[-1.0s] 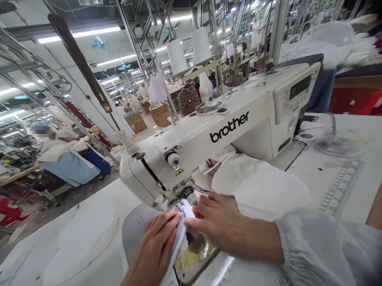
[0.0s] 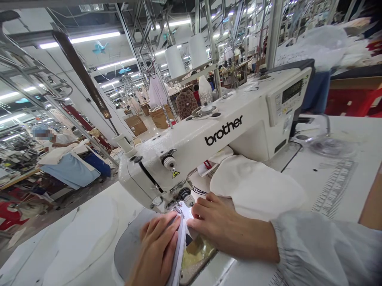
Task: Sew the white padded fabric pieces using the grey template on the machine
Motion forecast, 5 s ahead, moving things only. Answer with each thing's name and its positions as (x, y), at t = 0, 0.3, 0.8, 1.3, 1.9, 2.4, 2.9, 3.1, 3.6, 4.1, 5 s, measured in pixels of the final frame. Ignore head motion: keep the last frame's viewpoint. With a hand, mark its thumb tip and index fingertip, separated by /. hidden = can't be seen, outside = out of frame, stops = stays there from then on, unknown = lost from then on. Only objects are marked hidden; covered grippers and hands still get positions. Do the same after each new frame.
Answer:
grey template: (138, 248) (142, 257) (145, 263) (151, 265) (159, 267) (161, 265) (161, 264) (161, 262) (160, 263) (157, 256) (150, 248)
white padded fabric piece: (158, 250) (159, 257) (162, 261) (166, 261) (168, 262) (167, 268) (166, 265) (166, 262) (166, 263) (162, 255) (159, 247)
left hand: (174, 235)/(181, 219) (176, 236)/(179, 219) (179, 233)/(180, 218) (178, 237)/(179, 218) (178, 229)/(177, 215) (179, 253)/(183, 225) (181, 250)/(184, 227) (179, 248)/(183, 227) (180, 249)/(183, 226) (181, 243)/(180, 221) (173, 236)/(182, 229)
right hand: (197, 227)/(198, 230) (197, 227)/(196, 233) (197, 226)/(195, 231) (196, 229)/(197, 234) (195, 226)/(194, 229) (209, 257)/(204, 268) (207, 263)/(206, 266) (207, 261)/(206, 264) (207, 262)/(208, 265) (204, 253)/(203, 257) (199, 237)/(200, 243)

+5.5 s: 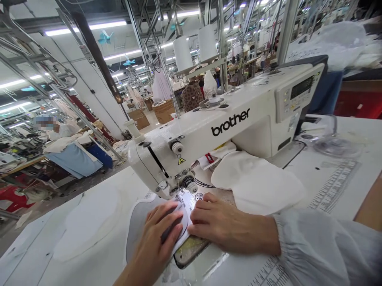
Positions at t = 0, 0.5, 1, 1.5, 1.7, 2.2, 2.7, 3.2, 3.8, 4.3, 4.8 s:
grey template: (153, 233) (153, 232) (128, 241) (88, 256) stops
white padded fabric piece: (160, 234) (159, 236) (163, 231) (158, 228) (159, 226) (156, 225) (152, 228) (154, 234) (167, 233) (172, 239) (173, 238)
left hand: (177, 225)/(182, 215) (147, 216)/(140, 209) unknown
right hand: (196, 228)/(194, 232) (196, 228)/(193, 234) (198, 229)/(195, 235) (200, 228)/(195, 236) (200, 226)/(199, 234) (197, 215)/(197, 218) (196, 207)/(193, 213) (199, 204)/(191, 212) (197, 208)/(195, 212) (207, 231)/(205, 235) (212, 239)/(212, 238)

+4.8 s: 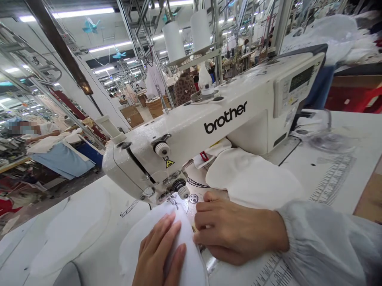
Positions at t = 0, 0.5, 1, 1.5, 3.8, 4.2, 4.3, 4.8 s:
white padded fabric piece: (164, 246) (162, 243) (158, 239) (157, 243) outside outside outside outside
left hand: (177, 245)/(179, 223) (177, 244)/(178, 224) (170, 225)/(173, 210) (171, 225)/(175, 214) unknown
right hand: (206, 245)/(206, 244) (205, 247)/(203, 245) (194, 224)/(198, 227) (194, 221)/(196, 225) unknown

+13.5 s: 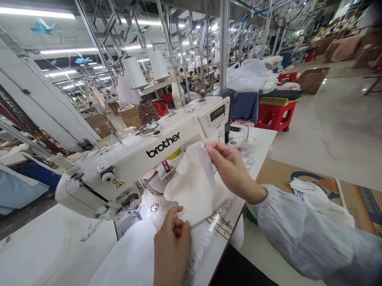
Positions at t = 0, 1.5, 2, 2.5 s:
thin white fabric piece: (196, 181) outside outside outside
right hand: (206, 144)/(202, 154) outside unknown

